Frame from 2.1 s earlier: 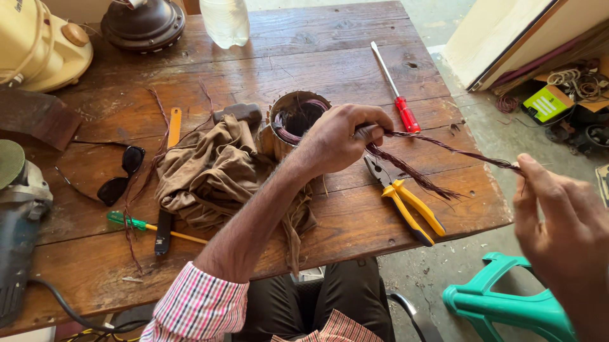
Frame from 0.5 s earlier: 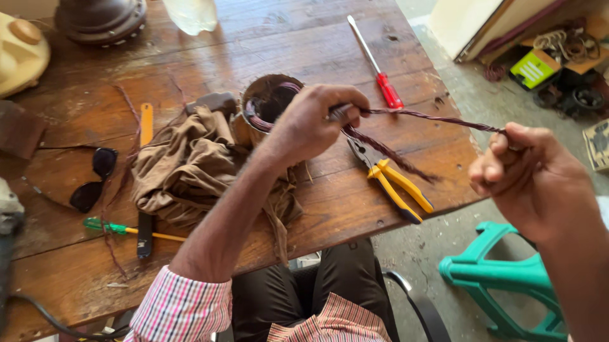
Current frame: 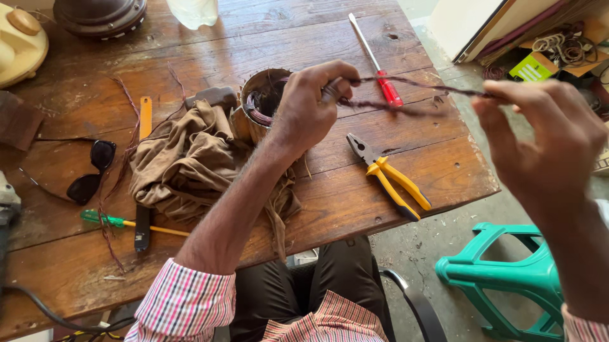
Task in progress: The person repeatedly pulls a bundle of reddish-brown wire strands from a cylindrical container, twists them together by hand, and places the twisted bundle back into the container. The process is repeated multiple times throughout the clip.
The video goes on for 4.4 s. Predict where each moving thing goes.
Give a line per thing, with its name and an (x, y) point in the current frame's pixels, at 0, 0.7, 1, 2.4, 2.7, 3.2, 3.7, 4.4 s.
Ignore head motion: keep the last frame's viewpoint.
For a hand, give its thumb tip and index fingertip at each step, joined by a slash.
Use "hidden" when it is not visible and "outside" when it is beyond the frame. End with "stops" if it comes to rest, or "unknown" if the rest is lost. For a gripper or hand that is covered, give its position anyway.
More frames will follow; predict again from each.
long twisted reddish-brown wire bundle: (419, 85) (325, 14) (301, 9) (317, 23) (319, 25) (339, 44) (353, 51) (361, 41)
short frayed reddish-brown wire bundle: (390, 107) (333, 54) (322, 38) (311, 52) (311, 54) (325, 63) (338, 72) (353, 72)
left hand: (344, 82)/(357, 79) (320, 44)/(329, 28) (308, 37)/(312, 33) (282, 36)/(284, 27) (283, 41)/(287, 33) (289, 45)/(291, 41) (291, 44)/(293, 43) (294, 45)/(294, 48)

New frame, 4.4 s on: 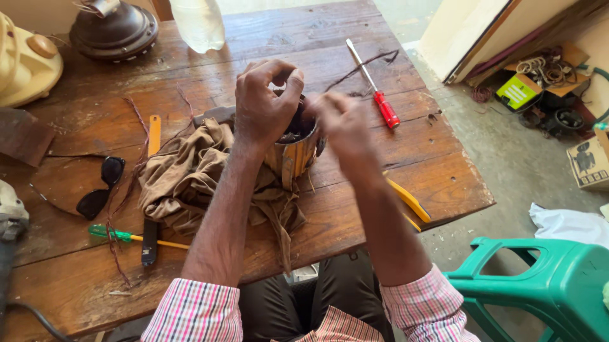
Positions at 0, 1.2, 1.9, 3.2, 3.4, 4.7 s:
long twisted reddish-brown wire bundle: (360, 66) (329, 99) (344, 95) (358, 104) (359, 101) (369, 105)
short frayed reddish-brown wire bundle: (352, 94) hidden (347, 109) (356, 120) (362, 118) (372, 124)
left hand: (298, 70)/(297, 72) (331, 96)/(327, 88) (340, 98)/(344, 93) (348, 109)/(341, 113) (346, 107)/(341, 112) (338, 109)/(340, 114)
right hand: (312, 93)/(308, 106) (344, 93)/(328, 70) (347, 86)/(344, 61) (367, 108)/(372, 97) (366, 110)/(372, 96) (398, 111)/(390, 95)

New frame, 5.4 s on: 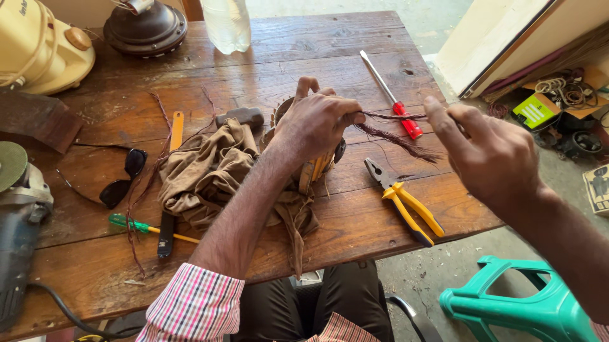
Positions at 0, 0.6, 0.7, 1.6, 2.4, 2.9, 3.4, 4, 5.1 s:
long twisted reddish-brown wire bundle: (398, 117) (404, 125) (404, 125) (407, 126) (408, 126) (410, 121) (407, 118) (395, 96) (395, 96)
short frayed reddish-brown wire bundle: (396, 141) (392, 141) (391, 143) (391, 143) (401, 143) (395, 133) (397, 132) (392, 112) (392, 112)
left hand: (357, 117)/(360, 122) (360, 120)/(359, 124) (360, 118)/(359, 123) (357, 119)/(359, 120) (356, 123)/(358, 122) (355, 121)/(358, 119) (354, 120)/(353, 119) (306, 81)/(316, 75) (318, 139)/(305, 133)
right hand: (443, 122)/(433, 104) (441, 141)/(448, 127) (443, 139)/(448, 132) (444, 144)/(441, 140) (447, 152)/(439, 152) (457, 139)/(466, 123) (449, 134)/(437, 136) (400, 163)/(425, 140) (388, 166)/(413, 142)

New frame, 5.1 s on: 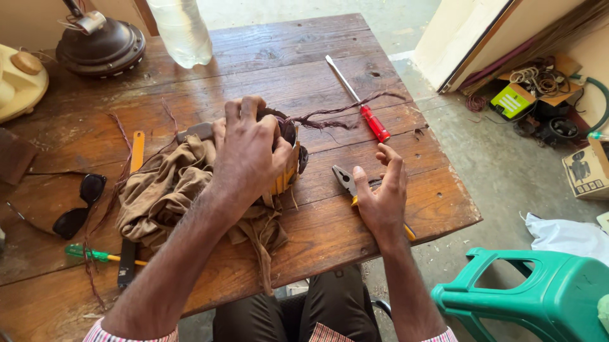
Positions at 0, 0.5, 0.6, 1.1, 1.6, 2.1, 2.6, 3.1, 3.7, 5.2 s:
long twisted reddish-brown wire bundle: (350, 105) (350, 105) (350, 105) (358, 117) (393, 165) (352, 152) (377, 144) (392, 106) (391, 107) (369, 149)
short frayed reddish-brown wire bundle: (324, 124) (324, 124) (324, 124) (324, 124) (324, 124) (324, 124) (313, 145) (335, 147) (343, 171) (334, 174)
left hand: (286, 149)/(272, 143) (293, 125)/(275, 124) (292, 128)/(272, 125) (325, 83)/(316, 87) (359, 198)/(364, 163) (397, 191)/(386, 175) (411, 195)/(405, 152) (331, 131)/(336, 119) (325, 135)/(341, 132) (327, 136)/(343, 139)
right hand: (359, 170)/(382, 145) (356, 170)/(382, 144) (357, 171)/(382, 145) (357, 169)/(382, 144) (356, 171)/(374, 153) (350, 180)/(361, 156) (349, 123)/(335, 123) (348, 119)/(349, 112) (354, 134)/(353, 130) (370, 165)/(352, 166)

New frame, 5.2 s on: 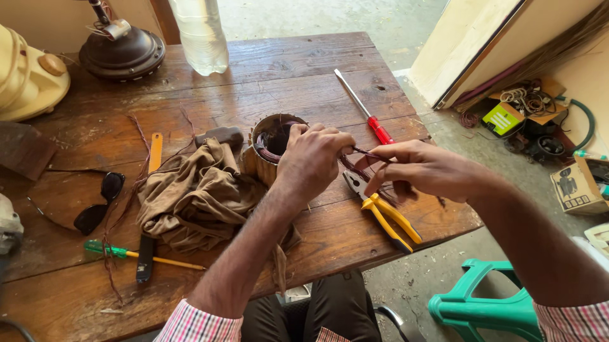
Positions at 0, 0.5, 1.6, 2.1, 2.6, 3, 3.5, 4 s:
long twisted reddish-brown wire bundle: (379, 157) (362, 153) (373, 161) (375, 157) (378, 154) (381, 159) (382, 162) (387, 157)
left hand: (337, 145)/(351, 148) (336, 155)/(351, 157) (341, 158)/(354, 156) (338, 160)/(352, 156) (346, 153)/(353, 156) (338, 156)/(350, 158) (335, 157)/(349, 157) (344, 151)/(349, 157)
right hand: (378, 173)/(361, 173) (371, 153)/(366, 148) (382, 176)/(368, 148) (391, 153)/(379, 153) (396, 166)/(394, 141) (390, 172)/(380, 162) (410, 181)/(400, 163) (405, 169)/(404, 162)

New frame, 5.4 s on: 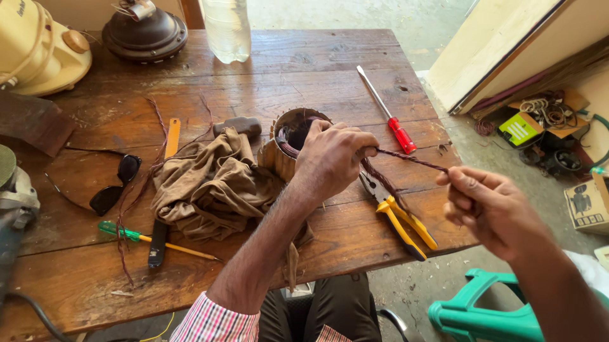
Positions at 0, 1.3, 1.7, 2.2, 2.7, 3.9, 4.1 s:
long twisted reddish-brown wire bundle: (415, 161) (373, 94) (402, 97) (384, 78) (344, 41) (379, 81) (379, 81)
short frayed reddish-brown wire bundle: (381, 179) hidden (374, 121) (379, 108) (374, 68) (366, 105) (366, 105)
left hand: (366, 149)/(373, 151) (342, 115)/(348, 114) (345, 117)/(349, 107) (343, 116)/(342, 110) (325, 111)/(332, 101) (312, 138)/(311, 120) (316, 140)/(314, 132)
right hand: (450, 176)/(441, 170) (484, 187)/(509, 174) (373, 185)/(382, 171) (365, 190)/(374, 177) (364, 192)/(372, 179) stops

